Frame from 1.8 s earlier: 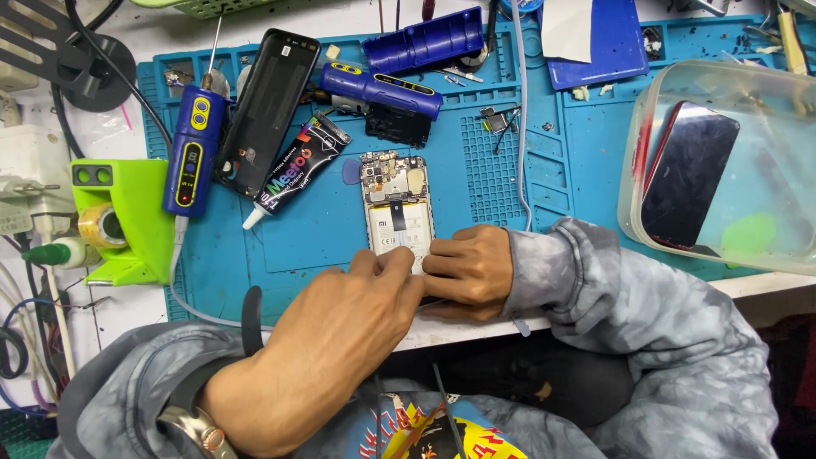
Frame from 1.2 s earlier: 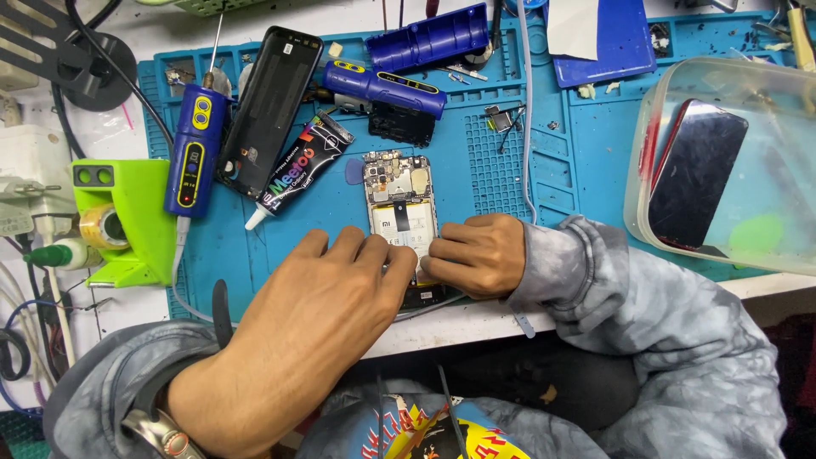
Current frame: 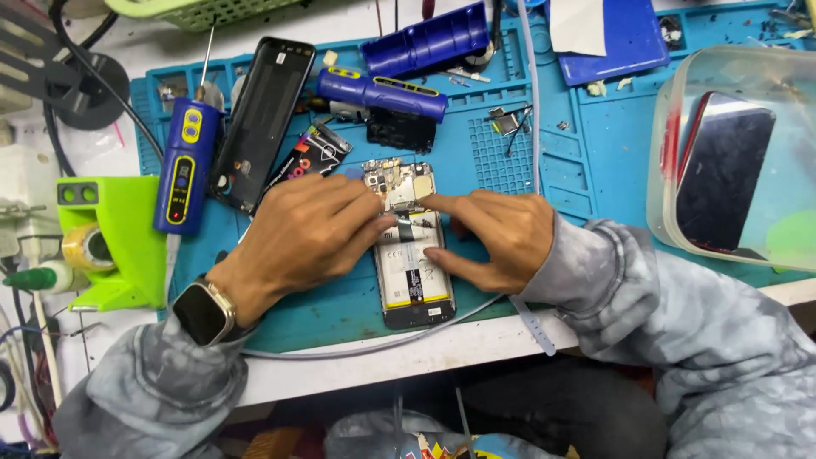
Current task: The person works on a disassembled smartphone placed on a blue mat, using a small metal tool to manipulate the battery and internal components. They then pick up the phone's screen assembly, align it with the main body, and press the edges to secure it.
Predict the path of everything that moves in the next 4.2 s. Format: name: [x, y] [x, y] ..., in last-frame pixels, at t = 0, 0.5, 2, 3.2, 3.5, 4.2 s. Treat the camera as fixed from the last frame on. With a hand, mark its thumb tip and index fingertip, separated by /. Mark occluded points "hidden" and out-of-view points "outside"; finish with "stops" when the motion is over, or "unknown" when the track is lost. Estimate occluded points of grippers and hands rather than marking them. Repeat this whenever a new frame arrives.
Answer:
left hand: [395, 217]/[368, 218] [382, 211]/[366, 216] [387, 218]/[369, 229] [369, 268]/[342, 282] [380, 282]/[354, 290] [378, 281]/[359, 284]
right hand: [425, 254]/[426, 206] [425, 281]/[440, 269] [423, 294]/[439, 286] [419, 311]/[436, 292] stops

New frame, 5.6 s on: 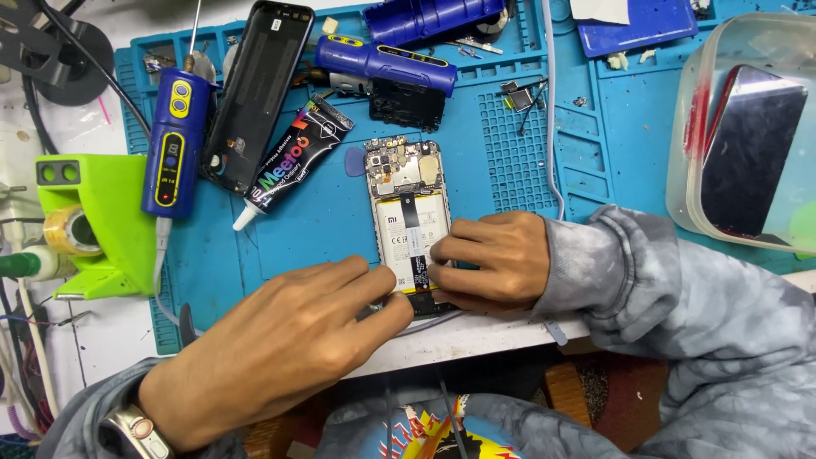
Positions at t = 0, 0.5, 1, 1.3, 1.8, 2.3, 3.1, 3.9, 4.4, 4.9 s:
left hand: [376, 312]/[372, 328] [380, 307]/[378, 320] [377, 300]/[375, 321] [370, 300]/[373, 318] [286, 379]/[354, 359] [341, 342]/[357, 340] [387, 359]/[406, 347] [361, 340]/[410, 326] [396, 325]/[413, 324] [399, 324]/[405, 333]
right hand: [432, 288]/[437, 270] [433, 279]/[436, 269] [430, 283]/[438, 271] [431, 279]/[440, 271] [429, 284]/[437, 272] [432, 307]/[443, 286] [441, 315]/[460, 293] [444, 310]/[467, 289] [446, 301]/[468, 285] [446, 294]/[464, 282]

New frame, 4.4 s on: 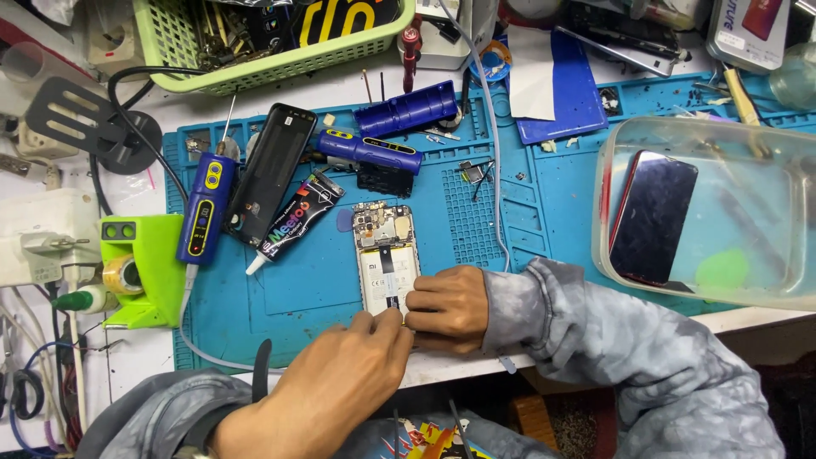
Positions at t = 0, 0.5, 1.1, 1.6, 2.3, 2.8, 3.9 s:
left hand: [370, 353]/[384, 353] [373, 353]/[379, 361] [391, 356]/[385, 361] [407, 352]/[399, 363] [376, 353]/[385, 360] [384, 358]/[393, 360] [385, 370]/[392, 367]
right hand: [405, 333]/[424, 321] [405, 327]/[421, 318] [400, 324]/[422, 317] [401, 327]/[417, 316] [403, 343]/[410, 331] [402, 344]/[411, 331] [410, 348]/[420, 325]

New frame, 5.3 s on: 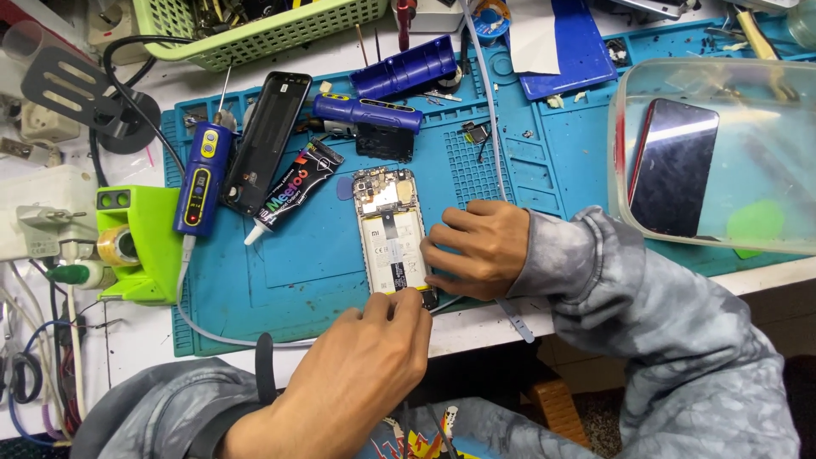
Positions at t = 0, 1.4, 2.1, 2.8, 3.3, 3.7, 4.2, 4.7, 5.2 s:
left hand: [388, 328]/[397, 329] [381, 320]/[389, 328] [394, 324]/[397, 325] [376, 328]/[379, 344] [374, 326]/[376, 343] [393, 320]/[397, 321] [370, 323]/[373, 338] [369, 321]/[374, 328] [336, 331]/[359, 318]
right hand: [422, 277]/[432, 249] [427, 268]/[440, 238] [423, 276]/[431, 247] [419, 299]/[425, 275] stops

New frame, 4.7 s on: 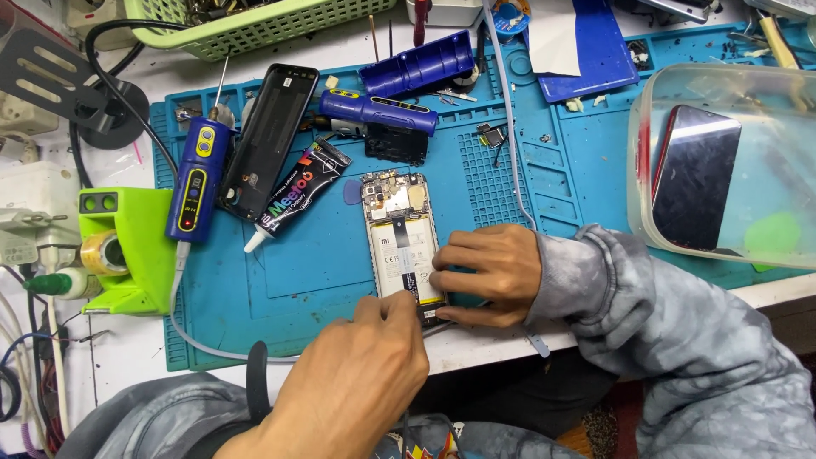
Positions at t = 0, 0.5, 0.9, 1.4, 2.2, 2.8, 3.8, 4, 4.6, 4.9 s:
small silver screwdriver: hidden hidden [365, 295] [404, 263] [344, 201] [345, 197] [352, 197] [352, 200] [335, 212] [335, 210]
black phone speaker module: [427, 312] [427, 312] [427, 312] [427, 312] [427, 312] [427, 312] [427, 312] [427, 312] [431, 335] [414, 316]
left hand: [379, 336]/[384, 342] [345, 347]/[370, 334] [367, 301]/[361, 293] [398, 271]/[395, 257] [360, 201]/[350, 196] [362, 202]/[347, 195] [368, 205]/[347, 200] [367, 206]/[345, 200] [340, 220]/[323, 214] [340, 217]/[322, 203]
right hand: [434, 309]/[444, 286] [434, 310]/[442, 286] [433, 316]/[440, 289] [427, 282]/[449, 267] [431, 326]/[439, 311] [430, 327]/[434, 309] [438, 328]/[440, 284] [441, 326]/[431, 279] [452, 324]/[440, 319] [439, 318]/[437, 312]

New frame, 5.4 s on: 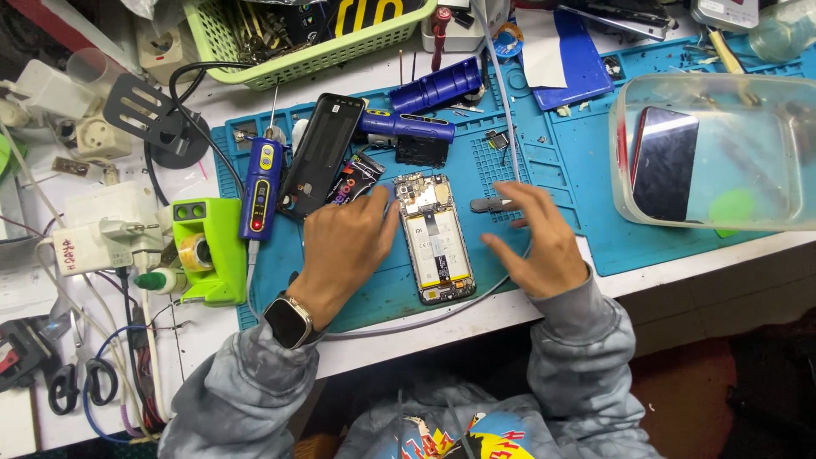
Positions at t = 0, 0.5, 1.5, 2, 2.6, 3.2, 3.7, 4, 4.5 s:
opened smartphone with exposed battery: [435, 238] [435, 238] [428, 237] [487, 236] [488, 235] [441, 184] [434, 200] [435, 200] [439, 194]
blue plastic pry pick: [388, 193] [388, 193] [388, 193] [388, 193] [393, 199] [400, 207] [406, 209] [404, 208] [387, 202]
left hand: [395, 204]/[382, 210] [411, 224]/[410, 219] [364, 200]/[381, 187] [377, 204]/[380, 195] [385, 189]/[380, 193] [403, 201]/[406, 220] [408, 197]/[410, 218] [407, 197]/[407, 218] [399, 194]/[401, 215]
right hand: [485, 234]/[497, 182] [461, 275]/[454, 235] [418, 274]/[445, 194] [522, 256]/[464, 203] [529, 223]/[462, 217] [436, 173]/[429, 142] [431, 189]/[423, 158] [429, 191]/[424, 152] [442, 169]/[443, 133]

